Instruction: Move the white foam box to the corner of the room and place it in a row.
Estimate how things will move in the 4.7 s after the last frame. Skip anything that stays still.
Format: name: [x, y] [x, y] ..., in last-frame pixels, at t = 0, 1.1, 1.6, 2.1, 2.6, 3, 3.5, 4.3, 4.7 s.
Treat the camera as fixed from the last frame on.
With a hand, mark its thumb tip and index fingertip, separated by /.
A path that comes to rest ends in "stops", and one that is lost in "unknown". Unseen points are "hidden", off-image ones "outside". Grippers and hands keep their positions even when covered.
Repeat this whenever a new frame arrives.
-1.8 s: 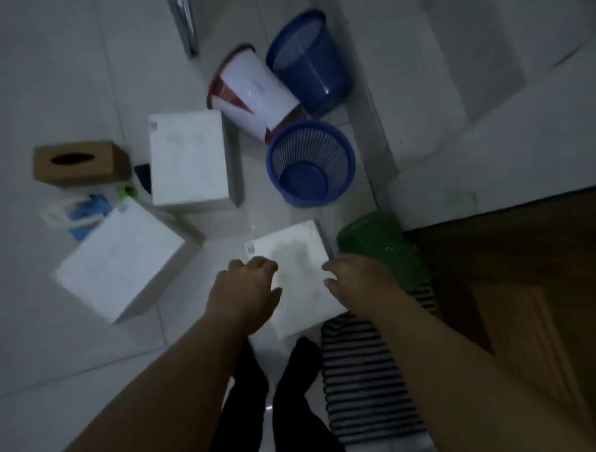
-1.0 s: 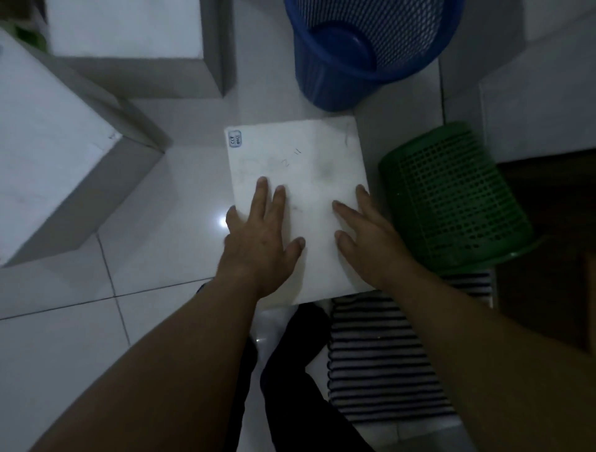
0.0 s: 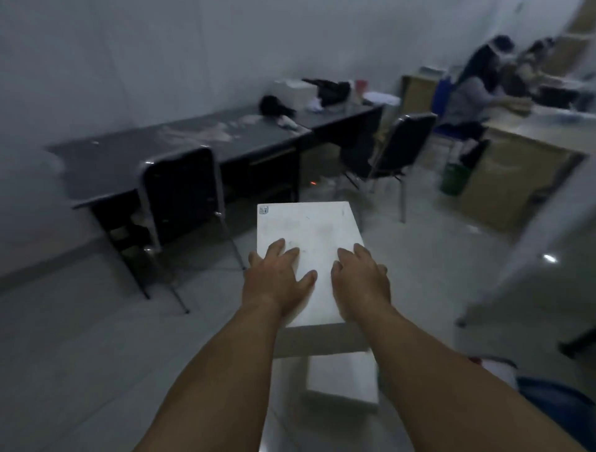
white foam box: [312, 268] outside outside [17, 224] [72, 263] [92, 275] [89, 280] outside hidden
left hand: [315, 269]/[296, 243] outside outside [14, 217]/[7, 221] [71, 263]/[66, 262] [88, 280]/[83, 277] [82, 285]/[78, 282] outside [41, 232]/[50, 235]
right hand: [339, 259]/[337, 251] outside outside [30, 216]/[37, 219] [81, 257]/[86, 253] [98, 272]/[104, 268] [96, 279]/[101, 276] outside [45, 229]/[61, 239]

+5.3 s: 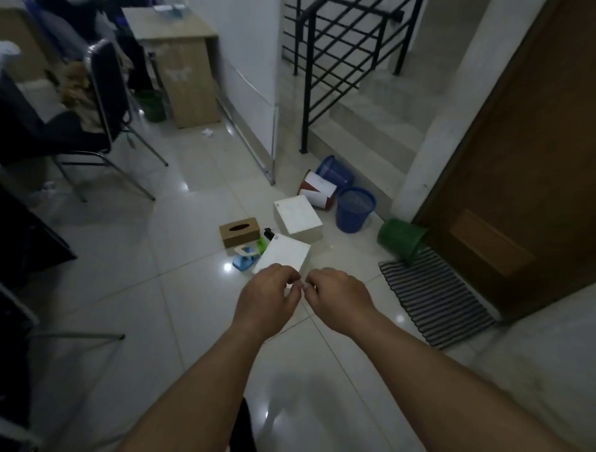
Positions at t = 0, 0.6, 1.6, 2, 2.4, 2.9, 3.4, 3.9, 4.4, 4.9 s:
white foam box: [284, 256] [284, 256] [284, 256] [284, 257] [284, 227] [294, 81] [283, 12] [275, 4] outside outside
left hand: [299, 284]/[297, 282] [248, 214]/[247, 214] [276, 261]/[278, 246] [278, 260]/[277, 246] [283, 222]/[278, 213] [288, 71]/[282, 56] [276, 1]/outside outside outside unknown
right hand: [305, 280]/[311, 286] [279, 212]/[281, 219] [285, 261]/[292, 257] [286, 260]/[291, 255] [290, 221]/[295, 221] [300, 69]/[308, 67] outside outside outside outside

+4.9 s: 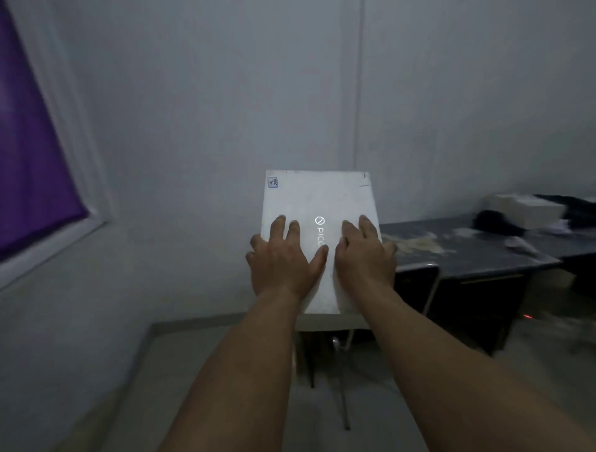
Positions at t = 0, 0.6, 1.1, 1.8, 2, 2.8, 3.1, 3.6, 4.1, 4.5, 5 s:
white foam box: [319, 244] [159, 259] [170, 232] [166, 229] [180, 240] [214, 318] [221, 329] [225, 332] [215, 294] [215, 294] hidden
left hand: [324, 245]/[292, 218] [174, 259]/[143, 241] [179, 239]/[155, 230] [179, 245]/[166, 238] [192, 259]/[180, 255] [223, 340]/[216, 334] [232, 353]/[227, 346] [233, 362]/[230, 354] [233, 323]/[233, 319] [223, 252]/[224, 249] [278, 241]/[279, 245]
right hand: [345, 236]/[346, 220] [196, 249]/[203, 235] [193, 233]/[196, 223] [192, 244]/[197, 240] [204, 258]/[207, 256] [231, 339]/[235, 336] [241, 351]/[243, 347] [243, 359]/[246, 353] [238, 326]/[240, 323] [228, 253]/[232, 253] [282, 241]/[290, 246]

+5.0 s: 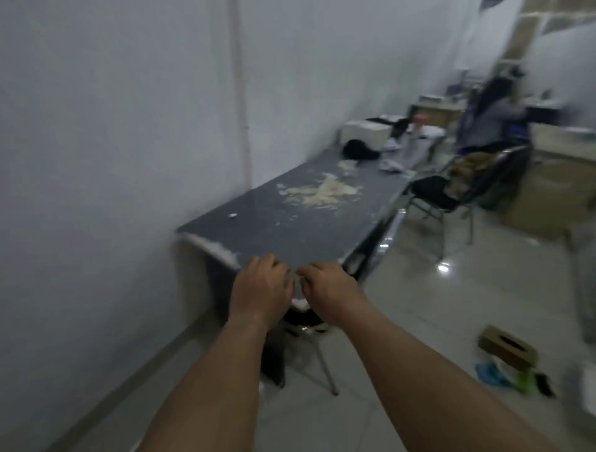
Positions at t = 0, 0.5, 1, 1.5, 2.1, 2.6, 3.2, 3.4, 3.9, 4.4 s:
white foam box: hidden [589, 415] [589, 415] [589, 415] [589, 415] [587, 410] outside outside outside [507, 308]
left hand: [292, 280]/[283, 283] outside outside outside outside outside outside outside outside [583, 287]/[543, 278]
right hand: [300, 276]/[299, 275] outside outside outside outside outside outside outside outside [567, 272]/[544, 270]

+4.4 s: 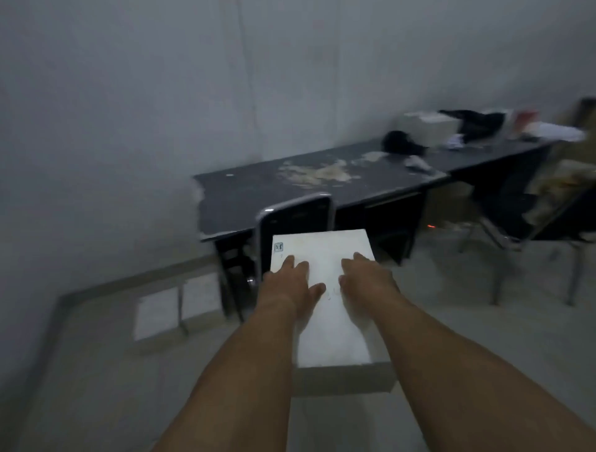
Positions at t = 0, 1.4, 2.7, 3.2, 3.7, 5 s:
white foam box: [329, 303] [64, 311] [80, 315] [111, 351] [145, 358] [57, 308]
left hand: [324, 282]/[306, 262] [46, 300]/[27, 299] [75, 312]/[72, 306] [108, 354]/[106, 341] [146, 366]/[142, 351] [83, 254]/[88, 242]
right hand: [349, 273]/[345, 268] [64, 286]/[68, 285] [90, 303]/[100, 300] [123, 342]/[131, 338] [158, 352]/[163, 348] [85, 249]/[96, 243]

